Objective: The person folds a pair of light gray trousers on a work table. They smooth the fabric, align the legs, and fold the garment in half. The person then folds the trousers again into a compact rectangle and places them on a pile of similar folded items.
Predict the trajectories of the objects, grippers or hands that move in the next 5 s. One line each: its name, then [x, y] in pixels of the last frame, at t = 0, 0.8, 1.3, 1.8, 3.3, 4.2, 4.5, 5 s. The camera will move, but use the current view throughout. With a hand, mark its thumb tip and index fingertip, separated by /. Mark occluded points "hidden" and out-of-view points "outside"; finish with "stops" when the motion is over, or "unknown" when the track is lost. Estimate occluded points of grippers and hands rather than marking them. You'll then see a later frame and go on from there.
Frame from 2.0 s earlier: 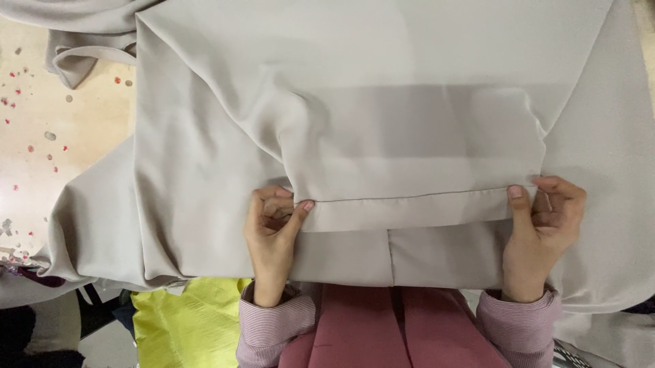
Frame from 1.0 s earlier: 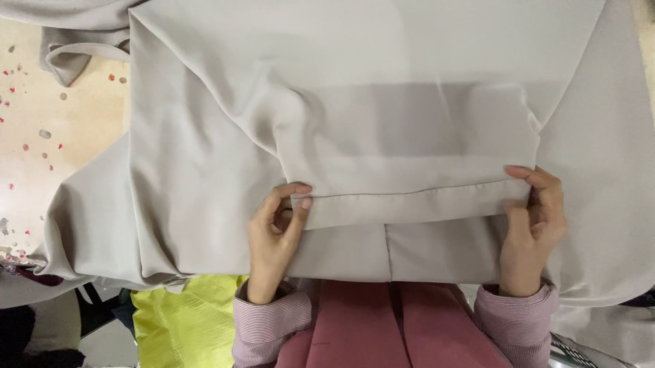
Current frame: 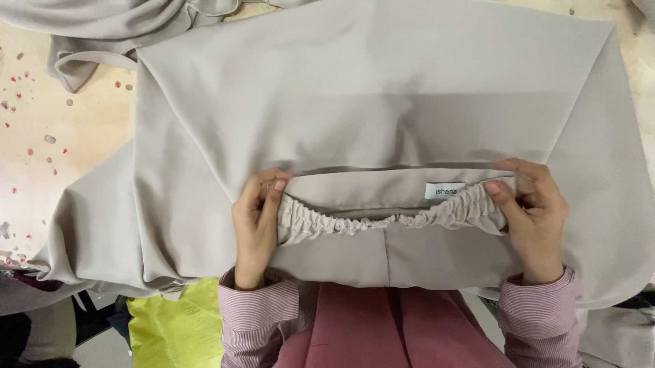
light gray trousers: [368, 148] [367, 154] [368, 147] [368, 115] [369, 120] [373, 174] [359, 171] [396, 262]
left hand: [279, 183]/[287, 178] [307, 209]/[280, 221] [334, 183]/[340, 169] [375, 158]/[365, 183] [334, 120]/[322, 82] [282, 266]/[268, 235] [313, 217]/[303, 194] [288, 225]/[282, 208]
right hand: [489, 183]/[499, 168] [492, 191]/[487, 185] [397, 202]/[395, 201] [439, 158]/[436, 180] [478, 100]/[479, 89] [545, 281]/[566, 254] [448, 210]/[458, 187] unknown

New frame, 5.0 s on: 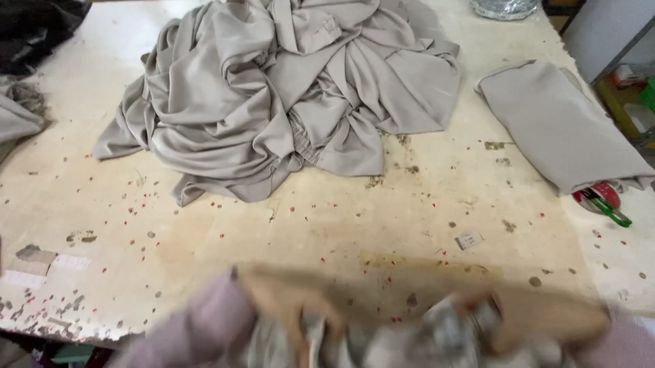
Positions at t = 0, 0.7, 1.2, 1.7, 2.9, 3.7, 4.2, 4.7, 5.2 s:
light gray trousers: [394, 342] [398, 130] [396, 186] [394, 200] [363, 164] [359, 163] [354, 168] stops
left hand: [313, 301]/[309, 290] [317, 276]/[303, 265] [300, 323]/[315, 319] [351, 286]/[340, 255] [277, 288]/[294, 273] [283, 291]/[248, 255] [281, 304]/[287, 257] [285, 298]/[282, 268] [291, 297]/[282, 281]

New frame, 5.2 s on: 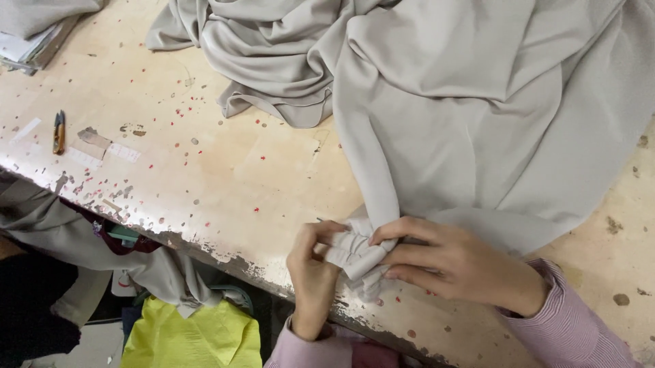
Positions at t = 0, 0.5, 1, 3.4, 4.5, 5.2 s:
light gray trousers: [481, 112] [475, 112] [472, 118] [497, 196] [428, 188] [511, 192]
left hand: [345, 247]/[340, 229] [334, 271]/[351, 243] [319, 256]/[334, 236] [212, 218]/[200, 219] [187, 222]/[179, 215] [236, 221]/[253, 229]
right hand: [388, 273]/[380, 263] [378, 273]/[368, 253] [369, 266]/[362, 253] outside/[652, 327] [457, 314]/[437, 282] [424, 288]/[415, 275]

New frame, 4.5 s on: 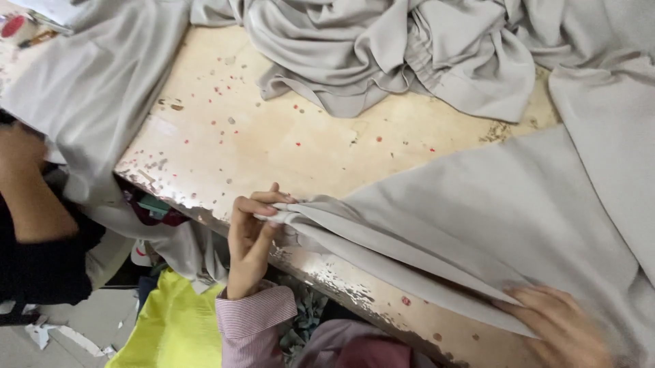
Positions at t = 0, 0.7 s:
light gray trousers: [522, 210] [636, 228]
left hand: [276, 218]/[270, 211] [325, 223]/[343, 233]
right hand: [518, 337]/[500, 302] [509, 312]/[498, 298]

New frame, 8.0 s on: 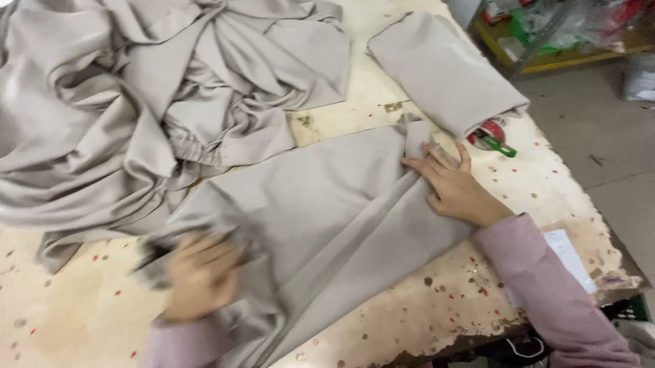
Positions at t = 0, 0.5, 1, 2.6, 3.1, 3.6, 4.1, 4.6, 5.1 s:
light gray trousers: [322, 230] [293, 252] [323, 243] [316, 229] [339, 214] [403, 225] [412, 245] [446, 255] [507, 78]
light gray trousers: [215, 133] [215, 133] [215, 133] [215, 133] [215, 133] [215, 133] [215, 133] [215, 133] [250, 133]
right hand: [429, 195]/[401, 164] [526, 299]/[498, 296] [452, 169]/[468, 176] [527, 233]/[543, 211] unknown

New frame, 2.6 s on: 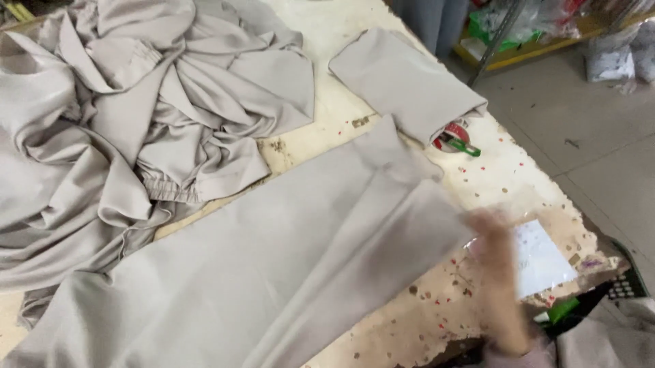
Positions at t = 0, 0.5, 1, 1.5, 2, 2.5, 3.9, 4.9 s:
light gray trousers: [276, 266] [304, 245] [341, 262] [366, 274] [383, 288] [431, 101] [412, 101] [375, 138]
light gray trousers: [189, 164] [189, 164] [189, 164] [189, 164] [189, 164] [198, 180] [189, 231] [97, 245]

